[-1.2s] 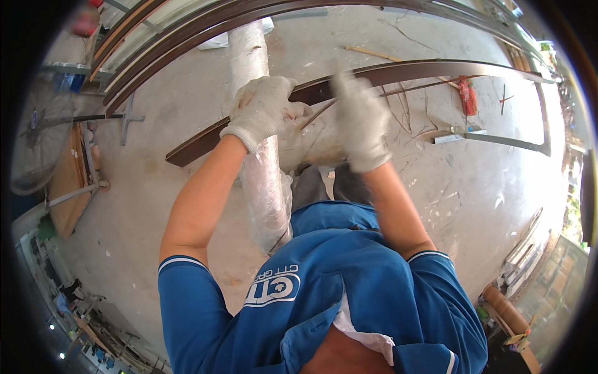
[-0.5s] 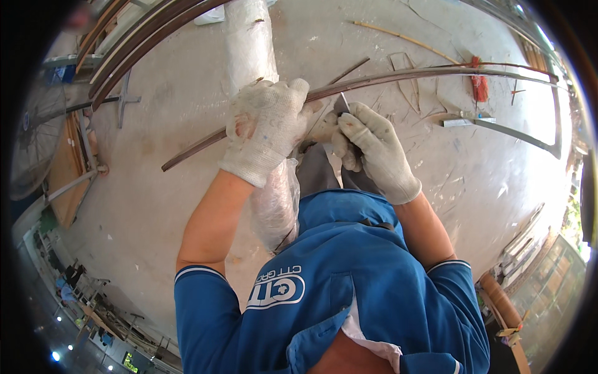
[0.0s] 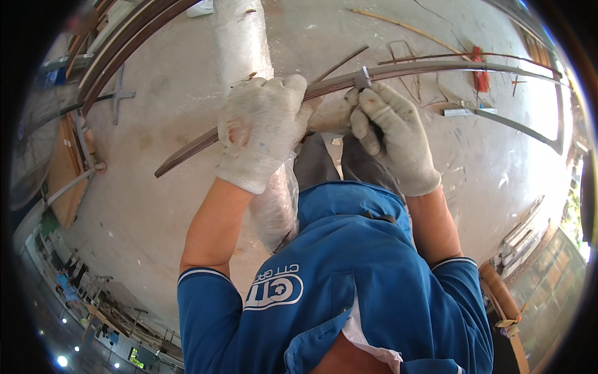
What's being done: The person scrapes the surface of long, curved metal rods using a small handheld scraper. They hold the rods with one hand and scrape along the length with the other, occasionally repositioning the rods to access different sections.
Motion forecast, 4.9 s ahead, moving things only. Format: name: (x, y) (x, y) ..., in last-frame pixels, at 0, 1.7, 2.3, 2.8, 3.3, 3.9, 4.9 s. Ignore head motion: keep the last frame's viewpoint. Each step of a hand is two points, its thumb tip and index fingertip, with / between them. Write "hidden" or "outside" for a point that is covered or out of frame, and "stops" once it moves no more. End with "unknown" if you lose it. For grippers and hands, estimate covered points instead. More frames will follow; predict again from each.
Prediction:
long dark brown metal rod: (336, 84) (431, 73) (421, 76) (433, 71) (453, 70) (431, 68) (473, 67)
small dark handheld scraper: (363, 80) (542, 90) (472, 81) (525, 42) (504, 55) (478, 71) (538, 74)
left hand: (302, 104)/(290, 101) (370, 94)/(338, 81) (390, 92)/(356, 83) (395, 90)/(360, 83) (405, 90)/(374, 74) (402, 85)/(367, 76) (434, 77)/(407, 61)
right hand: (368, 93)/(350, 102) (533, 84)/(528, 76) (467, 83)/(460, 57) (509, 32)/(504, 31) unknown

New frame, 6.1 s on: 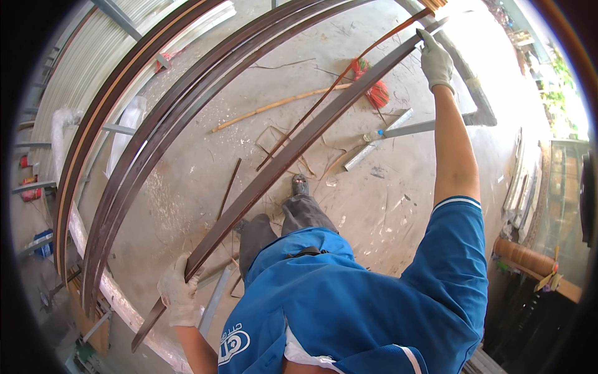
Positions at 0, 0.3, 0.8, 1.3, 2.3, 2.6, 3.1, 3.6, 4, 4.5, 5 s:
long dark brown metal rod: (297, 148) (296, 159) (273, 188) (268, 179) (288, 141) (282, 144) (263, 158) (238, 195) (219, 208) (204, 225) (211, 237)
small dark handheld scraper: (421, 44) (416, 49) (406, 58) (393, 70) hidden hidden hidden hidden hidden hidden (219, 255)
left hand: (204, 268)/(188, 258) (206, 270)/(188, 265) (209, 267)/(193, 259) (204, 266)/(188, 257) (193, 271)/(186, 272) (190, 274)/(185, 275) (190, 269)/(183, 272) (194, 268)/(188, 268) (193, 265)/(190, 262) (187, 274)/(184, 266) (190, 272)/(183, 260)
right hand: (427, 43)/(419, 29) (422, 44)/(412, 32) (321, 164)/(305, 148) (399, 73)/(385, 53) (416, 52)/(413, 32) (411, 44)/(405, 26) (318, 116)/(309, 91) (347, 115)/(341, 90) (208, 245)/(188, 234) (219, 222)/(197, 212) (224, 260)/(220, 257)

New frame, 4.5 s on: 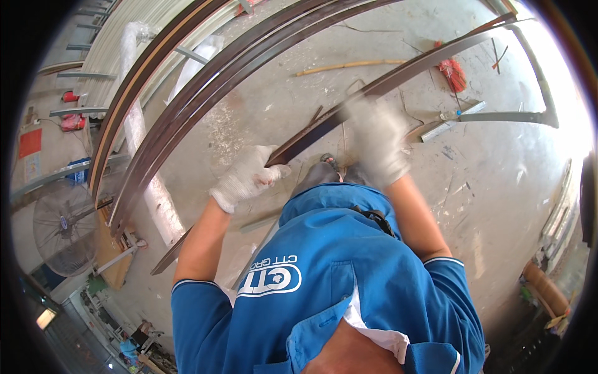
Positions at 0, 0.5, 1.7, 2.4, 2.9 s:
long dark brown metal rod: (331, 120) (332, 137) (330, 145) (329, 153) (332, 151)
small dark handheld scraper: hidden (345, 153) (340, 151) (328, 173) (330, 172)
left hand: (290, 174)/(284, 167) (291, 174)/(284, 161) (293, 180)/(285, 169) (298, 185)/(286, 169) (297, 184)/(286, 171)
right hand: (364, 110)/(350, 90) (351, 157)/(344, 156) (352, 153)/(348, 160) (335, 177)/(328, 180) (340, 179)/(332, 179)

